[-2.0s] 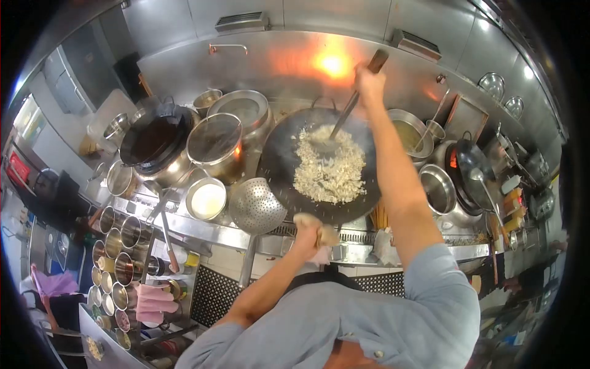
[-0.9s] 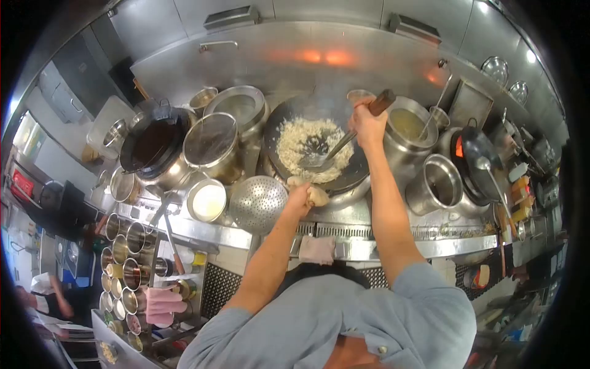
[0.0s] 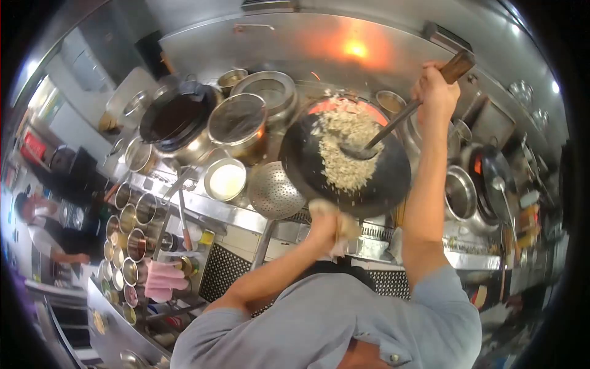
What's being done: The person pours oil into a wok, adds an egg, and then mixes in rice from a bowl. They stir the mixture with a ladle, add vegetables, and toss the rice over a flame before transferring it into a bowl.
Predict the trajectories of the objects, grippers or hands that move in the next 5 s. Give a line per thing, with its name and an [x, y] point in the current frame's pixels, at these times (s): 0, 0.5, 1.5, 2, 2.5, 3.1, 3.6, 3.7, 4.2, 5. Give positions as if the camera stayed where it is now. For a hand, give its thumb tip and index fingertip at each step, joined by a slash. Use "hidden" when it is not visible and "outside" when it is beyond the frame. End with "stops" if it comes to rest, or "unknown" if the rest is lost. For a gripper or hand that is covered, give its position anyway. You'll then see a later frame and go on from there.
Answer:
black wok: [346, 161] [350, 143] [350, 157] [347, 141] stops
steel ladle with wooden handle: [398, 120] [371, 179] [372, 182] [380, 185] stops
beige cloth: [336, 222] [332, 194] [337, 223] [331, 263] outside outside [317, 321] [326, 296] [322, 365] outside
small steel bowl: hidden hidden hidden outside outside outside [378, 135] [380, 122] [281, 223] outside
fried rice: [348, 146] [337, 141] [354, 134] [348, 146] stops
shredded green vegetables: hidden hidden hidden outside outside outside [305, 297] [320, 258] [356, 120] [356, 120]
left hand: [339, 209]/[337, 204] [331, 186]/[336, 186] [339, 210]/[336, 205] [335, 269]/[325, 253] outside outside [323, 317]/[317, 313] [333, 291]/[328, 286] [316, 367]/[321, 355] outside
right hand: [422, 69]/[423, 71] [383, 206]/[373, 195] [377, 211]/[369, 202] [356, 268]/[356, 257] outside outside [400, 125]/[401, 133] [400, 108]/[399, 114] [312, 207]/[304, 196] outside

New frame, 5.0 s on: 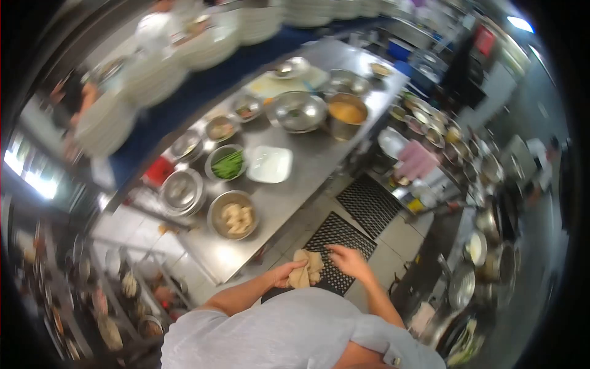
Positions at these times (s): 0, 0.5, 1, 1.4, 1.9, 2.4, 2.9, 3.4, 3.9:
steel ladle with wooden handle: [439, 359] [439, 359] [455, 358] [463, 355] [464, 353] [458, 358] [459, 350] [458, 351] [463, 352]
beige cloth: [306, 268] [455, 310] [457, 329] [447, 321] [455, 323] [466, 327] [457, 326] [452, 325] [460, 324]
fried rice: [460, 342] [460, 342] [469, 339] [473, 340] [477, 342] [473, 338] [465, 336] [469, 340] [466, 342]
shredded green vegetables: [469, 349] [469, 349] [476, 345] [495, 343] [489, 327] [482, 323] hidden hidden hidden
left hand: [306, 259]/[318, 268] [467, 300]/[458, 312] [461, 330]/[457, 331] [459, 325]/[460, 323] [462, 326]/[467, 319] [472, 329]/[470, 332] [462, 328]/[460, 330] [455, 325]/[456, 324] [465, 325]/[464, 324]
right hand: [333, 257]/[329, 248] [435, 365]/outside outside [451, 361]/[456, 366] [447, 356]/[456, 362] outside [450, 358]/[456, 358] [448, 354]/[453, 359] [463, 353]/[463, 354]

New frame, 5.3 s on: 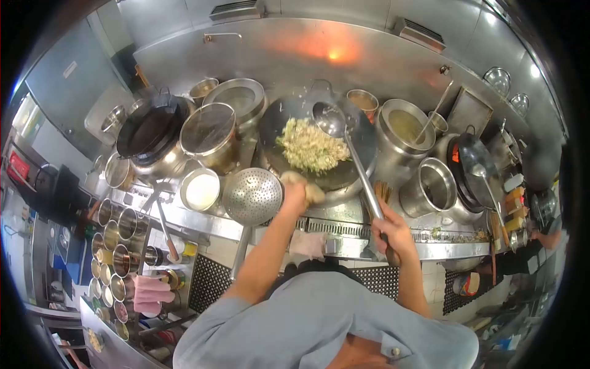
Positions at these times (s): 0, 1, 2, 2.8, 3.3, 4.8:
black wok: [316, 142] [320, 135] [323, 146] [319, 152] [329, 155] outside
steel ladle with wooden handle: [362, 175] [361, 187] [360, 193] [392, 185] [354, 216] outside
beige cloth: [305, 188] [307, 186] [314, 192] [303, 199] [298, 214] [259, 323]
fried rice: [313, 146] [310, 140] [321, 156] [310, 155] [317, 172] outside
left hand: [307, 181]/[305, 178] [308, 172]/[305, 169] [315, 186]/[315, 184] [302, 192]/[300, 187] [298, 205]/[299, 202] [267, 328]/[268, 329]
right hand: [376, 221]/[371, 203] [373, 207]/[367, 199] [382, 223]/[376, 198] [402, 219]/[401, 203] [357, 253]/[344, 264] outside

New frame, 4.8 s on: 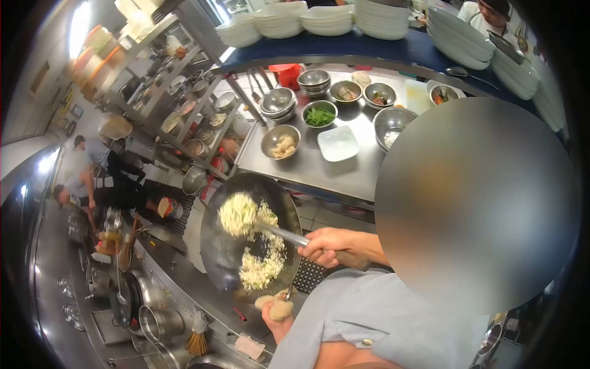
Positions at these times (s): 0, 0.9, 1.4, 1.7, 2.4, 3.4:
black wok: [251, 238] [260, 271] [251, 276] [235, 267] [256, 263] [283, 279]
steel ladle with wooden handle: [288, 236] [366, 168] [281, 256] [268, 232] [279, 290] [345, 247]
beige cloth: [276, 306] [279, 316] [271, 323] [276, 308] [276, 302] [292, 304]
fried rice: [252, 242] [275, 283] [247, 274] [213, 256] [244, 286] [292, 218]
left hand: [267, 303]/[272, 298] [275, 311]/[275, 308] [270, 310]/[269, 305] [265, 305]/[263, 297] [268, 301]/[269, 300] [285, 299]/[294, 297]
right hand: [305, 254]/[309, 252] [378, 200]/[376, 183] [311, 277]/[305, 263] [298, 261]/[292, 252] [283, 286]/[285, 289] [365, 264]/[355, 262]

